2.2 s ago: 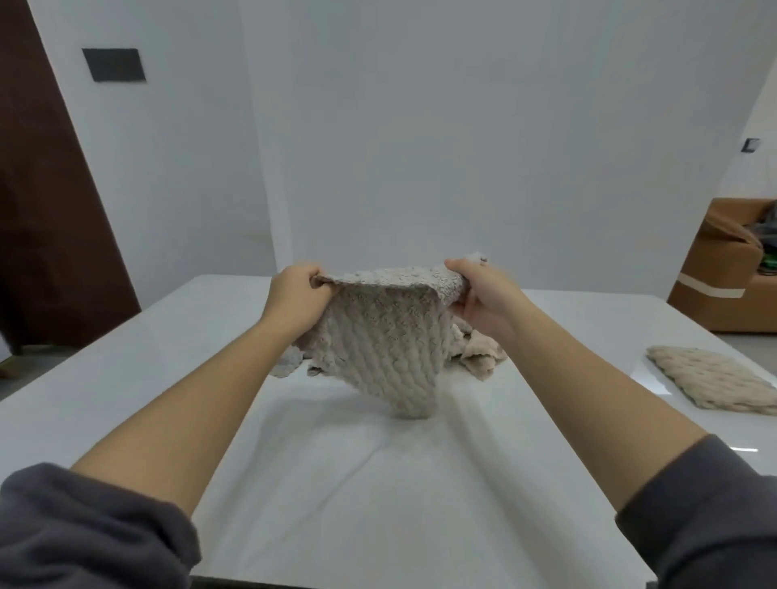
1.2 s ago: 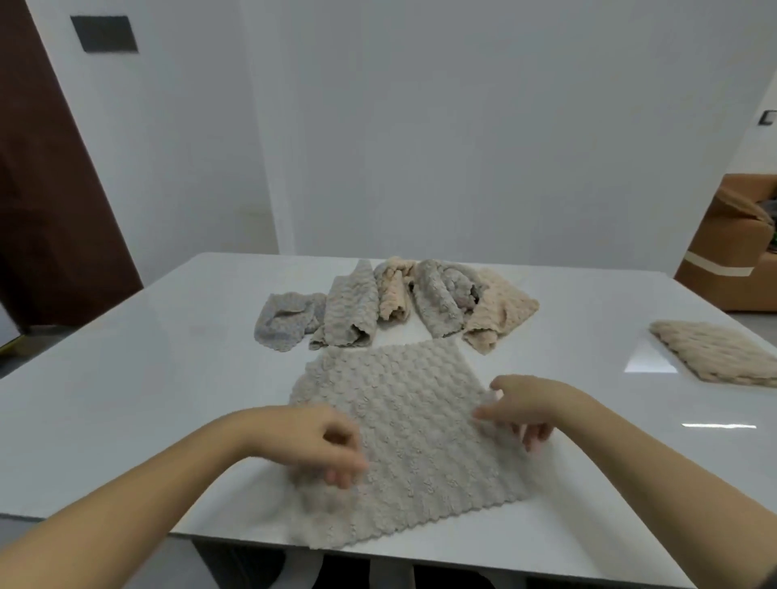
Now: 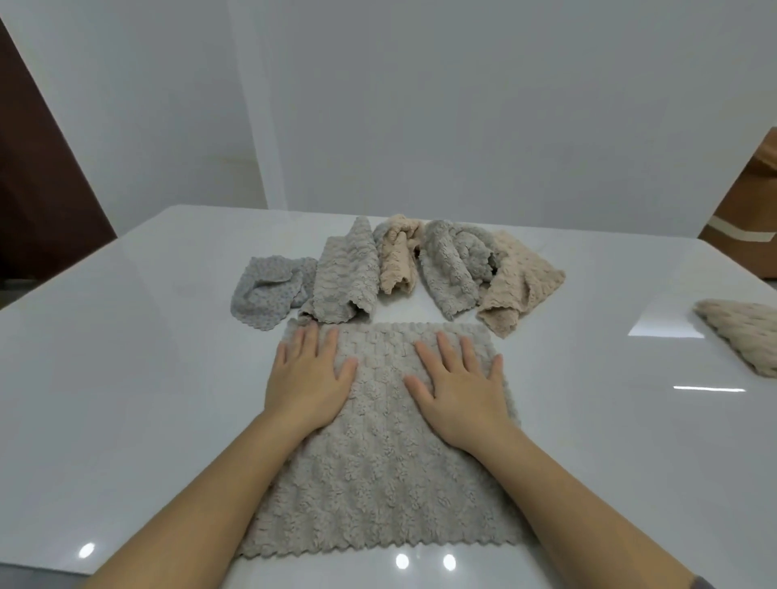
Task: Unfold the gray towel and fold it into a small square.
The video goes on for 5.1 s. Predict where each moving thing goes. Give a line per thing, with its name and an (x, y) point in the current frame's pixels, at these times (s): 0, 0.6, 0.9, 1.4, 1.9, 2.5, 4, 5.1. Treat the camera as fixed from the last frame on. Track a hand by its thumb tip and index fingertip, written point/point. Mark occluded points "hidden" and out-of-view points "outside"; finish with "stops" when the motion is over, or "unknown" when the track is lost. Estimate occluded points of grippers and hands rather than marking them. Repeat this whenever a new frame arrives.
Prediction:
left hand: (350, 352)/(333, 319) (350, 360)/(331, 323) (347, 358)/(328, 324) (415, 436)/(392, 369) (332, 450)/(314, 378) (313, 456)/(309, 386) (292, 356)/(259, 328) (282, 531)/(297, 515)
right hand: (408, 371)/(418, 335) (362, 362)/(367, 327) (425, 355)/(432, 323) (427, 355)/(435, 323) (397, 364)/(408, 319) (405, 451)/(403, 393) (465, 359)/(484, 329) (509, 489)/(475, 457)

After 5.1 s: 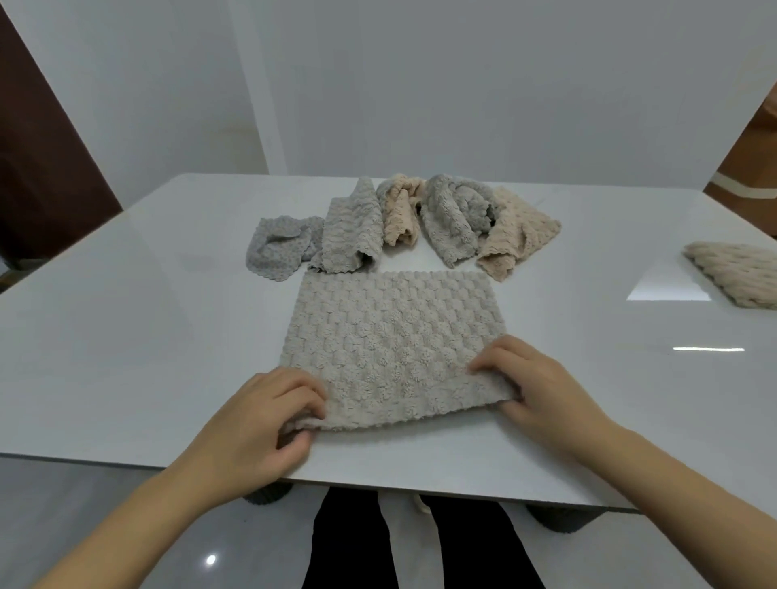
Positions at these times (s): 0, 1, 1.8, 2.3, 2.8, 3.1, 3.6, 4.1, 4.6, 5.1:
gray textured towel: (396, 350) (401, 327) (401, 320) stops
left hand: (309, 433)/(321, 421) (305, 285)/(303, 307) (300, 283)/(295, 295) (437, 332)/(421, 283) (359, 321)/(346, 283) (349, 320)/(346, 282) (347, 320)/(344, 281) (362, 296)/(350, 263) (406, 297)/(395, 281) (337, 302)/(321, 276)
right hand: (503, 398)/(473, 374) (493, 289)/(498, 304) (492, 279)/(498, 291) (489, 287)/(492, 271) (489, 278)/(499, 252) (375, 281)/(380, 245) (417, 304)/(433, 274) (446, 309)/(464, 278) stops

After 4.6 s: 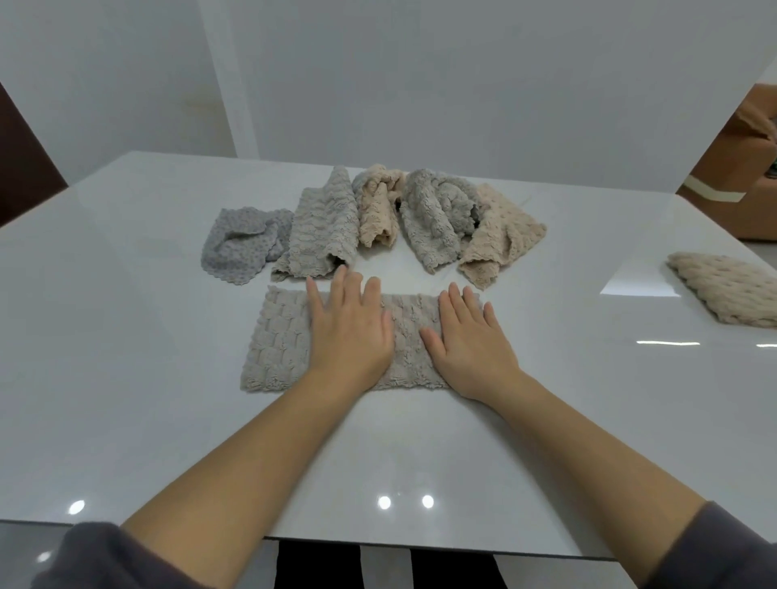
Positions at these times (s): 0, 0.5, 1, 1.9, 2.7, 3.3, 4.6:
gray textured towel: (386, 341) (386, 341) (386, 341) (364, 349) (372, 343) (409, 337) (402, 351)
left hand: (382, 309)/(370, 288) (304, 313)/(287, 281) (304, 315)/(289, 284) (310, 324)/(281, 337) (360, 228)/(360, 252) (408, 321)/(395, 281) (368, 349)/(354, 343)
right hand: (425, 323)/(446, 289) (425, 324)/(446, 289) (339, 315)/(353, 275) (414, 328)/(429, 288) (388, 261)/(364, 276) (434, 307)/(422, 309) (402, 315)/(404, 287)

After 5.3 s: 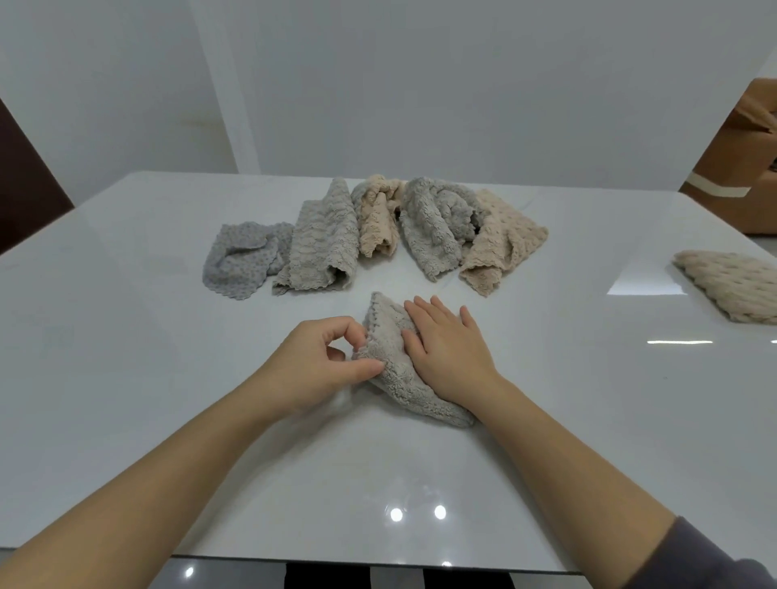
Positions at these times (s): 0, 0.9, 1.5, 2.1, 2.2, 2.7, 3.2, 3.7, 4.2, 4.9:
gray textured towel: (410, 362) (390, 363) (372, 362) (375, 357) (375, 356) (376, 358) (369, 361) (369, 361) (369, 361) (346, 379)
left hand: (384, 370)/(359, 362) (358, 369)/(342, 373) (364, 305)/(343, 261) (368, 328)/(356, 294) (369, 326)/(357, 295) (370, 329)/(359, 293) (371, 329)/(358, 292) (352, 345)/(336, 301) (356, 346)/(340, 305) (269, 359)/(271, 373)
right hand: (405, 325)/(406, 297) (388, 324)/(389, 296) (406, 288)/(401, 266) (407, 362)/(390, 352) (390, 387)/(381, 377) (411, 397)/(403, 393) (445, 354)/(425, 351) (372, 351)/(384, 304) (366, 345)/(380, 308) (368, 313)/(386, 282)

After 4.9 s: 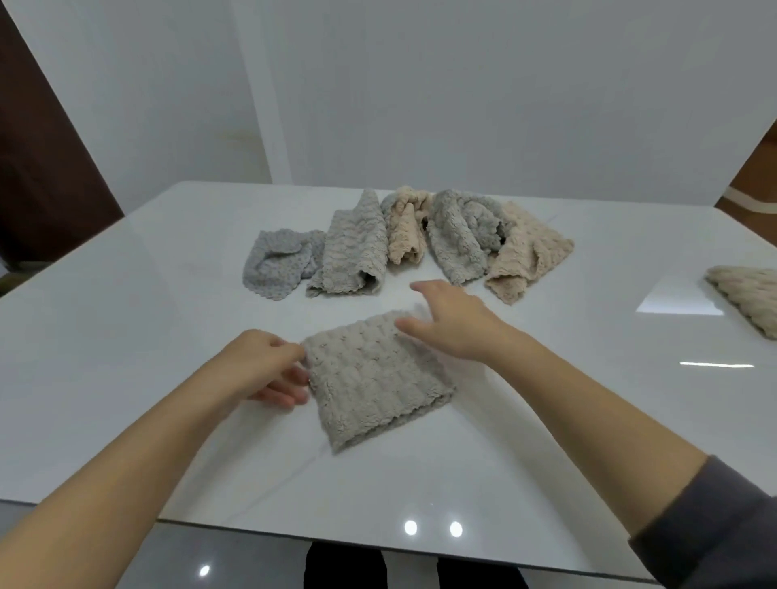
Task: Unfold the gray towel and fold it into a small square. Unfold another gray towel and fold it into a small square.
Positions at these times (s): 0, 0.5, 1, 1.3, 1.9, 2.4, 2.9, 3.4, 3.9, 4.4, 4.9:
gray textured towel: (376, 375) (381, 356) (294, 317) (261, 314) (112, 280) (108, 274) (81, 274) (88, 279) stops
gray textured towel: (353, 248) (353, 248) (353, 248) (353, 248) (353, 248) (353, 248) (353, 248) (354, 241) (383, 213) (363, 198) (380, 347)
left hand: (303, 355)/(304, 368) (355, 329)/(356, 326) (266, 298)/(270, 300) (232, 291)/(238, 300) (80, 252)/(84, 255) (79, 259)/(71, 257) (159, 256)/(150, 238) (354, 285)/(347, 268) (352, 145)/(350, 151) (241, 50)/(249, 79) (240, 135)/(253, 150)
right hand: (396, 316)/(413, 288) (385, 333)/(405, 284) (338, 303)/(338, 307) (303, 299)/(307, 305) (155, 266)/(158, 281) (132, 274)/(147, 275) (204, 285)/(191, 268) (383, 272)/(378, 268) (433, 214)/(432, 213) (499, 136)/(502, 137) (509, 152)/(504, 168)

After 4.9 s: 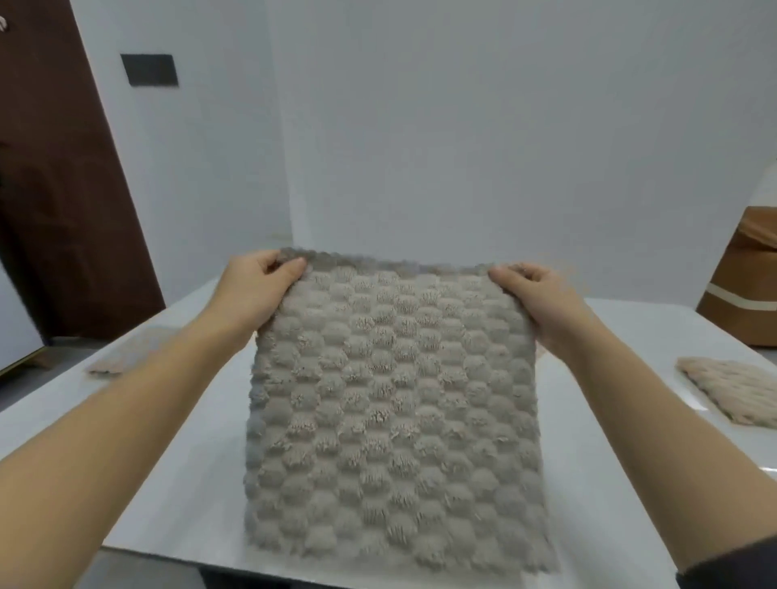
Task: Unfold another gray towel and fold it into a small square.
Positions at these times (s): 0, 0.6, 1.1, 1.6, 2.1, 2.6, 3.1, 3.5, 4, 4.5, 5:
gray textured towel: (395, 407) (394, 463) (395, 452) (395, 452) (395, 452) (395, 452) (395, 452) (395, 452) (399, 448) (397, 439) (399, 418)
left hand: (305, 257)/(312, 266) (326, 366)/(327, 351) (386, 390)/(375, 364) (345, 387)/(323, 356) (385, 442)/(368, 396) (340, 441)/(321, 397) (377, 483)/(354, 424) (335, 503)/(317, 438) (379, 518)/(370, 516) (297, 482)/(301, 488) (318, 380)/(309, 400)
right hand: (485, 270)/(484, 280) (455, 368)/(456, 353) (400, 395)/(411, 368) (441, 389)/(459, 364) (408, 426)/(421, 390) (449, 424)/(465, 389) (428, 479)/(439, 423) (457, 492)/(466, 433) (411, 535)/(393, 469) (490, 475)/(478, 466) (477, 378)/(486, 393)

